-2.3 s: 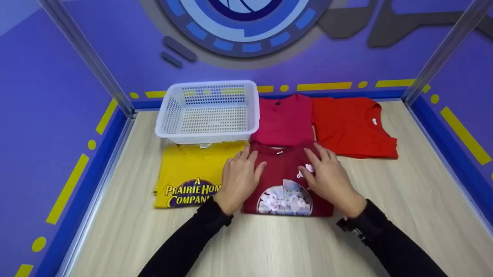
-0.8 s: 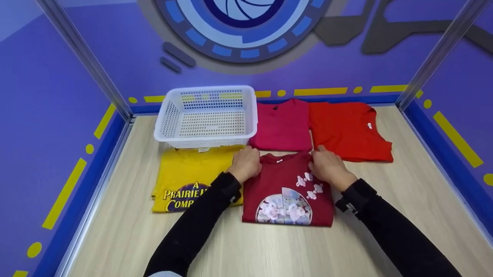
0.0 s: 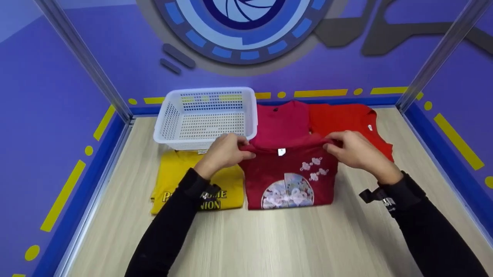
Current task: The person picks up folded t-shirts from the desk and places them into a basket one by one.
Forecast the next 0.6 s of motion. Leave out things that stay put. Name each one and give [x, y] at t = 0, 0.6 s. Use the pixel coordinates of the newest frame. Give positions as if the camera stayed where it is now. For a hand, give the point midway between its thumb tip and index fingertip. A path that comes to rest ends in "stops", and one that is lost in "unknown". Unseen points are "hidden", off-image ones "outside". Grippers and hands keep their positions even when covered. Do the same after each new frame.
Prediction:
maroon t-shirt with floral print: [290, 174] [260, 135]
left hand: [255, 157] [218, 122]
right hand: [325, 149] [305, 112]

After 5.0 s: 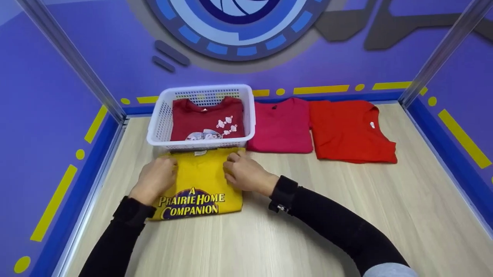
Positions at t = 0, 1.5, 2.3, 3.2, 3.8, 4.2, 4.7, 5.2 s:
yellow printed t-shirt: [198, 184] [256, 192] [273, 190] [274, 190] [273, 189] [272, 186] [261, 174] [232, 151]
left hand: [181, 171] [235, 182] [242, 169] [238, 167] [239, 164] [235, 162] [220, 153] [185, 138]
right hand: [228, 175] [281, 184] [302, 164] [302, 166] [303, 163] [307, 161] [305, 151] [282, 133]

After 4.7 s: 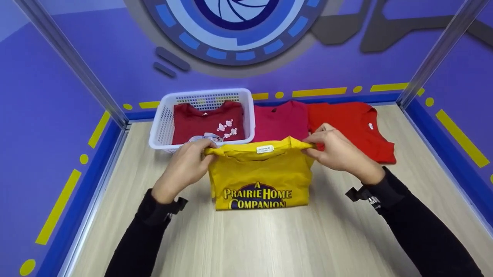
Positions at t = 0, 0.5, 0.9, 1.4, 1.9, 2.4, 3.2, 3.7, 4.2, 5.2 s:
yellow printed t-shirt: [260, 175] [232, 153] [201, 146] [196, 126] [199, 124] [201, 127] [202, 127] [202, 126] [204, 124] [206, 124]
left hand: [221, 155] [186, 141] [155, 129] [155, 103] [163, 99] [170, 108] [171, 113] [172, 114] [173, 111] [187, 132]
right hand: [304, 152] [280, 135] [247, 122] [234, 100] [238, 100] [238, 109] [238, 112] [240, 115] [241, 110] [231, 130]

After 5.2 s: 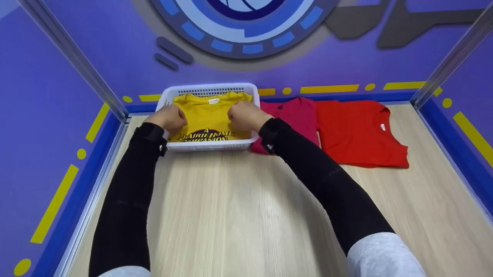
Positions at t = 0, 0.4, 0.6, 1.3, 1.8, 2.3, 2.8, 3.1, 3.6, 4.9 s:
pink t-shirt: [293, 119] [293, 119] [293, 119] [293, 119] [290, 131] [292, 143] [293, 158] [294, 167] [294, 171] [291, 191]
left hand: [189, 128] [206, 126] [232, 120] [279, 151] [272, 142] [272, 152] [271, 168] [270, 176] [265, 164] [259, 174]
right hand: [236, 127] [233, 129] [244, 120] [305, 140] [303, 143] [303, 152] [305, 165] [307, 173] [306, 158] [303, 169]

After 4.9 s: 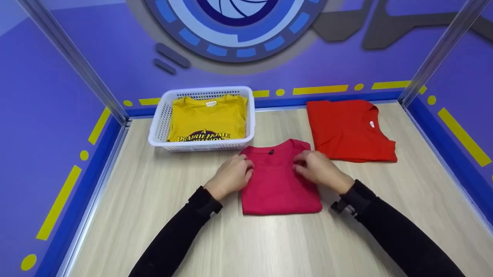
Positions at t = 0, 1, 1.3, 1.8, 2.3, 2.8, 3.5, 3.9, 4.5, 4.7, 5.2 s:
pink t-shirt: [279, 178] [279, 181] [279, 181] [280, 181] [283, 171] [269, 148] [220, 139] [202, 128] [199, 120] stops
left hand: [254, 172] [248, 163] [249, 163] [253, 158] [253, 154] [235, 136] [187, 122] [167, 108] [169, 94] [170, 95] [175, 101]
right hand: [297, 167] [301, 155] [302, 156] [305, 154] [310, 143] [308, 132] [256, 120] [237, 105] [232, 91] [232, 93] [232, 100]

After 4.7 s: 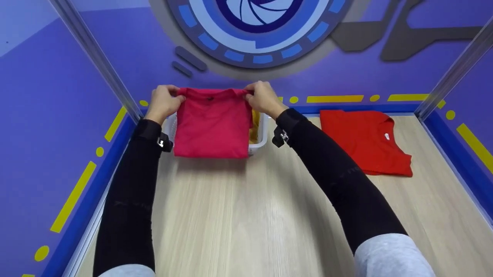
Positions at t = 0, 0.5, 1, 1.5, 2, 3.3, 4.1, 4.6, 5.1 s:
bright red t-shirt: [363, 142] [363, 142] [363, 142] [363, 142] [363, 142] [363, 142] [364, 140] [346, 137] [326, 145]
left hand: [186, 97] [190, 103] [191, 105] [193, 105] [201, 119] [268, 150] [281, 181] [287, 176] [307, 154]
right hand: [247, 98] [246, 105] [247, 106] [248, 106] [243, 117] [281, 132] [346, 152] [331, 152] [317, 160]

